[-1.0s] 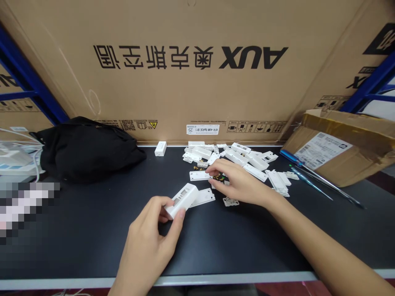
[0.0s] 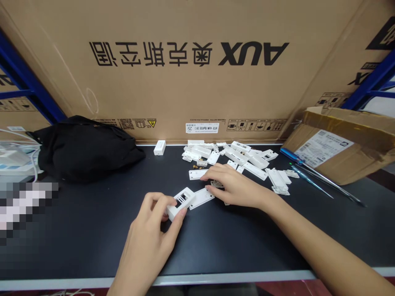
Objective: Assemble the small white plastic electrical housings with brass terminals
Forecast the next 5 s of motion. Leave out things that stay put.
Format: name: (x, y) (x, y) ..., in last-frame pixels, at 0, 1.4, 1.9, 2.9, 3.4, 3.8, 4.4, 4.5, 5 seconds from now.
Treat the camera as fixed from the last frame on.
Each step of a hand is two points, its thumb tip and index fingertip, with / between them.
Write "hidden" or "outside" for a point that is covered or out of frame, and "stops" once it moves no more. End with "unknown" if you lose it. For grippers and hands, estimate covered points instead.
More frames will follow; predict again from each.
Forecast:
white plastic housing with slotted openings: (181, 202) (204, 226) (204, 223) (188, 198) (165, 186) (158, 187) (162, 185) (163, 184) (158, 184)
flat white plate with corner holes: (201, 197) (196, 193) (179, 182) stops
left hand: (181, 209)/(176, 207) (195, 235)/(195, 235) (198, 230)/(198, 209) (182, 208)/(180, 194) (166, 195)/(157, 189) (158, 194)/(152, 193) (164, 198)/(160, 191) (164, 197)/(159, 190) (183, 211)/(190, 205)
right hand: (208, 187)/(202, 184) (200, 195)/(203, 187) (224, 168)/(221, 170) (206, 165)/(202, 169) (221, 174)/(222, 175) (239, 191)/(237, 188) (243, 169)/(243, 172) (235, 166)/(236, 170) (203, 161)/(199, 160)

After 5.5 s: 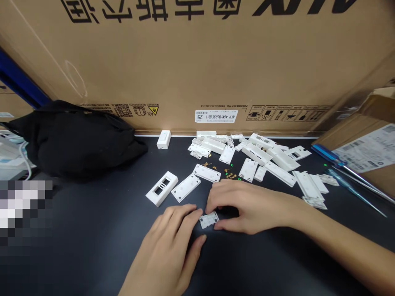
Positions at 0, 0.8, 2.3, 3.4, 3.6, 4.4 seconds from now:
small white terminal holder: (209, 220) (207, 235) (213, 245) (215, 247) (215, 246) (213, 245)
left hand: (196, 235)/(202, 213) (199, 239)/(204, 241) (194, 245)/(202, 243) (206, 252)/(210, 251) stops
right hand: (217, 228)/(209, 220) (218, 205)/(219, 210) (221, 228)/(213, 237) (227, 239)/(226, 254) (225, 240)/(230, 253) (226, 237)/(228, 246)

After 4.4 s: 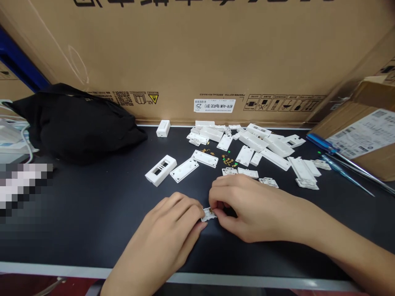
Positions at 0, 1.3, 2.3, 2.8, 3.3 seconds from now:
left hand: (200, 221)/(204, 224) (200, 223)/(208, 215) (195, 222)/(207, 218) (198, 221)/(205, 218) (194, 218)/(199, 219)
right hand: (221, 209)/(222, 216) (224, 168)/(221, 173) (209, 151)/(201, 155) (225, 196)/(218, 201) (224, 203)/(213, 209)

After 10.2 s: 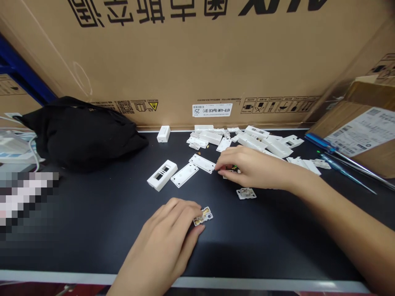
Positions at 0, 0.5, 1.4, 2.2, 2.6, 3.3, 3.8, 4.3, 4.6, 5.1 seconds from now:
small brass terminal: hidden hidden hidden hidden (209, 187) (195, 217) (195, 219) (196, 223) (197, 227) (196, 222)
left hand: (197, 224)/(204, 220) (197, 224)/(195, 218) (199, 224)/(202, 226) (199, 224)/(202, 226) (200, 226)/(202, 223) (186, 223)/(195, 223) (183, 221)/(196, 222) (191, 229)/(201, 232) (188, 228)/(197, 237) (187, 227)/(197, 234)
right hand: (223, 172)/(219, 177) (213, 203)/(209, 211) (212, 148)/(209, 151) (219, 147)/(213, 143) (214, 189)/(212, 185) (204, 216)/(197, 214) (205, 215)/(201, 225) (204, 219)/(200, 229) stops

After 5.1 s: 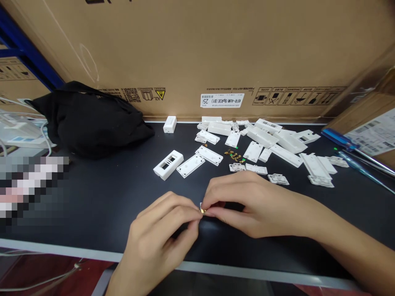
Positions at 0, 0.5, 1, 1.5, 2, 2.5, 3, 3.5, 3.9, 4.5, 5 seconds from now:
small brass terminal: (202, 211) (217, 196) (216, 203) (211, 208) (209, 210) (207, 207) (209, 212) (209, 211) (209, 210) (212, 207) (215, 205)
left hand: (193, 215)/(204, 222) (202, 217)/(208, 214) (203, 217)/(208, 214) (206, 217)/(211, 215) stops
right hand: (213, 210)/(207, 219) (230, 197)/(229, 207) (229, 202)/(225, 215) (224, 207)/(220, 219) (221, 207)/(222, 219) (223, 206)/(223, 218) (221, 207)/(222, 218) (220, 207)/(223, 219) (225, 208)/(226, 218) (222, 207)/(226, 219) (236, 204)/(231, 217)

